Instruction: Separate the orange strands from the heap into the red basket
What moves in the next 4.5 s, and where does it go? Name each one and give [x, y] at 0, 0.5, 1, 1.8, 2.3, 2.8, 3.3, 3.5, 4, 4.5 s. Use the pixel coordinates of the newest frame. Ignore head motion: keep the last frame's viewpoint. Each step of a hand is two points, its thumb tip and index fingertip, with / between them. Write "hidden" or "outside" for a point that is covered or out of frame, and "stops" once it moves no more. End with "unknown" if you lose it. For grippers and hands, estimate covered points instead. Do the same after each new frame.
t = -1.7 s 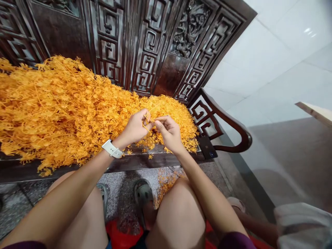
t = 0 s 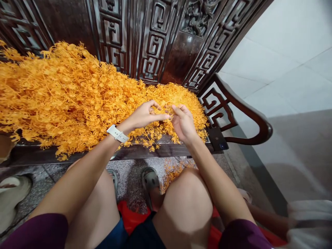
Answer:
orange plastic sprig: hidden hidden hidden [168, 111] [162, 111] [156, 113] [142, 91] [151, 101] [162, 109] [154, 113]
left hand: [169, 118]/[162, 111] [165, 110]/[160, 113] [159, 108]/[154, 117] [165, 109]/[164, 112] [158, 107]/[159, 110] [145, 102]/[145, 100] [139, 92]/[139, 91] [149, 96]/[148, 97] [163, 106]/[158, 107] [151, 104]/[150, 102]
right hand: [172, 105]/[177, 109] [175, 105]/[178, 108] [174, 103]/[176, 106] [159, 113]/[161, 110] [156, 114]/[161, 117] [152, 117]/[157, 124] [176, 102]/[173, 106] [177, 104]/[177, 106] [164, 108]/[165, 112] [157, 120]/[160, 122]

